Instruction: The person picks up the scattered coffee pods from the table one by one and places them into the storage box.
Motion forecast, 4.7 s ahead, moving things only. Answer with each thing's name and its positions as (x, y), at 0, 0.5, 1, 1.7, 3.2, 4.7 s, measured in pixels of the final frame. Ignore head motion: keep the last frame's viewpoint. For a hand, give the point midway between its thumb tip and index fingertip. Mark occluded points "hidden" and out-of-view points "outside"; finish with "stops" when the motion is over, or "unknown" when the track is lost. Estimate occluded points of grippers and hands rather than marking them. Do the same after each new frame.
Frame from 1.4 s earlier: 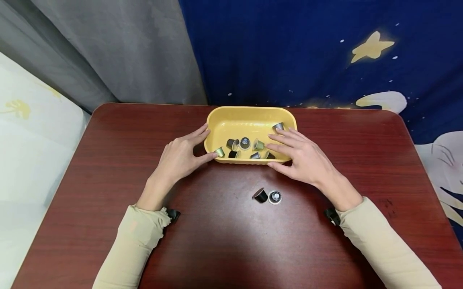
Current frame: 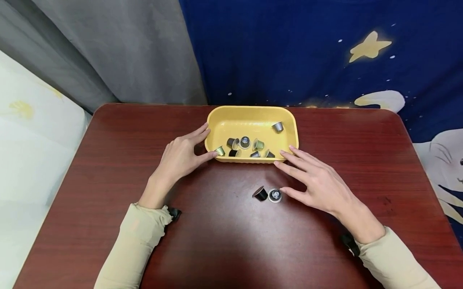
dark coffee pod with silver rim and top: (275, 195) (275, 195) (275, 195) (276, 195) (276, 193) (277, 175)
right hand: (275, 177) (275, 188) (273, 193) (270, 194) (270, 193) (273, 175)

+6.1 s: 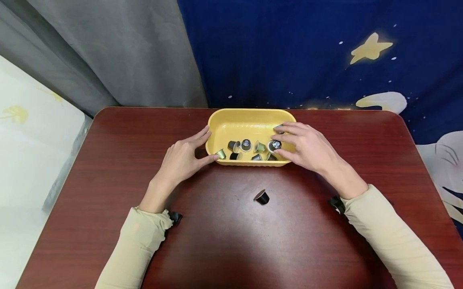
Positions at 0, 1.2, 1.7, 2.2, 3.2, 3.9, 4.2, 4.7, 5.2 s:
right hand: (270, 145) (266, 141) (264, 142) (266, 141) (266, 141) (264, 141) (263, 144) (263, 157) (263, 166)

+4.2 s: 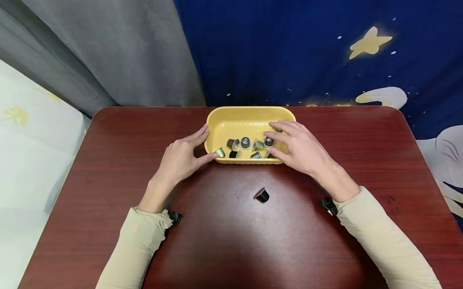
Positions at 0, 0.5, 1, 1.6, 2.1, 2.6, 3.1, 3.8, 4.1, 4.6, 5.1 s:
black coffee pod: (262, 195) (262, 195) (262, 195) (262, 195) (262, 195) (262, 195) (262, 195) (262, 198) (261, 198) (263, 192) (266, 181)
right hand: (262, 142) (262, 155) (262, 164) (264, 176) (264, 187) (260, 193) (258, 195) (254, 200) (253, 201) (254, 194) (258, 184)

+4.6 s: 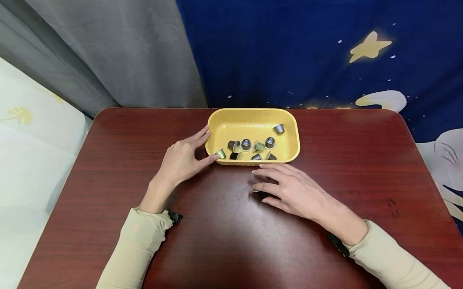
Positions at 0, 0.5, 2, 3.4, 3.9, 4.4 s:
black coffee pod: (263, 193) (266, 182) (275, 148) (271, 131) (269, 130) (267, 129)
right hand: (254, 195) (259, 185) (270, 150) (266, 133) (262, 132) (262, 131)

